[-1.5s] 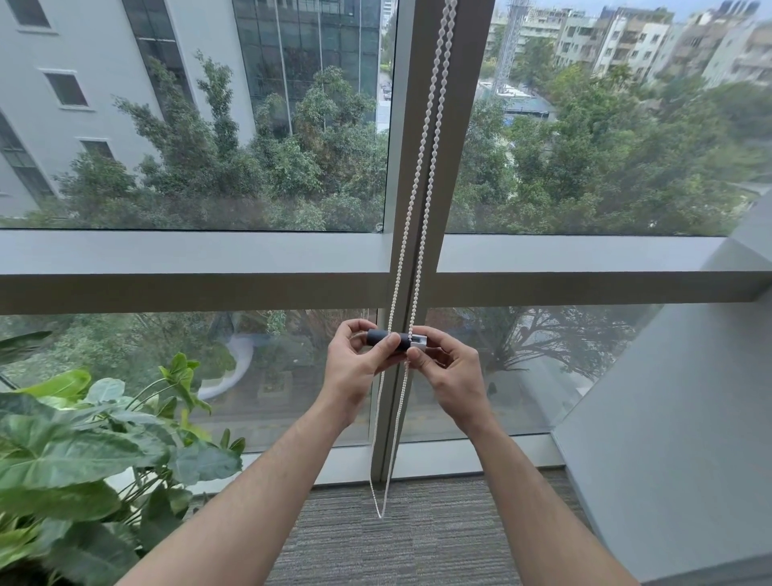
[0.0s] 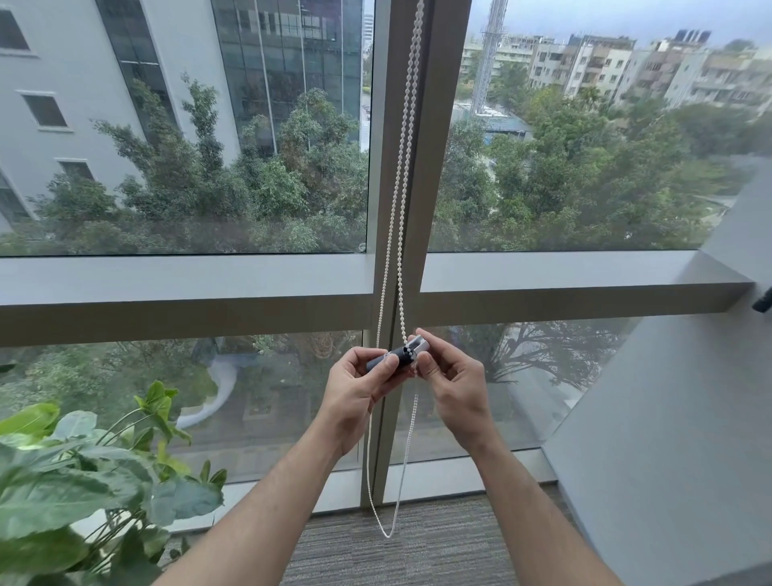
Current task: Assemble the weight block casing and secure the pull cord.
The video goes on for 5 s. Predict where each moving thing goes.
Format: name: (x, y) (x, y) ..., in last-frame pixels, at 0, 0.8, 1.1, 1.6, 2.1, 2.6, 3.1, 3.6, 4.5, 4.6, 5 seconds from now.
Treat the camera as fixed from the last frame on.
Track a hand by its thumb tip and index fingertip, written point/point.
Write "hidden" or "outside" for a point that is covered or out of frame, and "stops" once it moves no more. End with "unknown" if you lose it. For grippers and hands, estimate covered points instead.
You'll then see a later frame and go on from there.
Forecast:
black cord weight with clear cap: (398, 356) (396, 355) (396, 355) (397, 354) (398, 354) (394, 356) (391, 352) (389, 347) (406, 353) (409, 355) (408, 368)
white beaded pull cord: (401, 290) (398, 289) (397, 289) (398, 290) (404, 289) (406, 290) (414, 287) (411, 282) (411, 293) (416, 294) (421, 294)
left hand: (395, 360)/(389, 356) (394, 359)/(387, 355) (395, 359)/(386, 357) (397, 358)/(387, 357) (401, 360)/(387, 357) (402, 363)/(384, 357) (397, 359)/(383, 354) (394, 352)/(382, 349) (404, 363)/(394, 353) (406, 365)/(399, 353) (418, 380)/(409, 361)
right hand: (417, 352)/(418, 328) (411, 356)/(414, 333) (411, 356)/(413, 336) (414, 354)/(415, 338) (412, 354)/(417, 336) (411, 359)/(413, 339) (408, 358)/(410, 341) (404, 349)/(405, 330) (424, 348)/(398, 353) (433, 340)/(397, 352) (421, 345)/(392, 353)

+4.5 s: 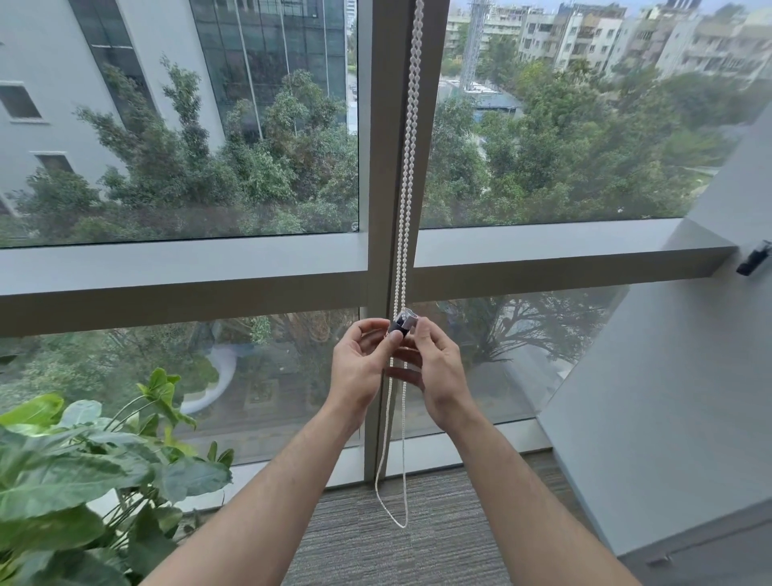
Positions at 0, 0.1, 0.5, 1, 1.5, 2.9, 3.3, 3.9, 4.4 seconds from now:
black cord weight with clear cap: (402, 324) (404, 326) (404, 338) (402, 345) (398, 358) (395, 457) (392, 486) (391, 519) (382, 519)
white beaded pull cord: (404, 266) (409, 266) (414, 266) (413, 268) (409, 275) (380, 340) (379, 370) (382, 418) (385, 433)
left hand: (400, 334)/(390, 325) (402, 336)/(395, 325) (414, 349)/(405, 331) (409, 354)/(403, 335) (400, 327)/(398, 334) (383, 408)/(385, 405) (379, 438)/(381, 436) (383, 466)/(384, 465) (380, 483)/(380, 481)
right hand: (419, 319)/(394, 325) (427, 310)/(393, 324) (416, 316)/(388, 325) (406, 327)/(390, 327) (415, 322)/(380, 333) (388, 460)/(383, 432) (389, 490)/(382, 464) (385, 520)/(384, 497) (378, 520)/(375, 500)

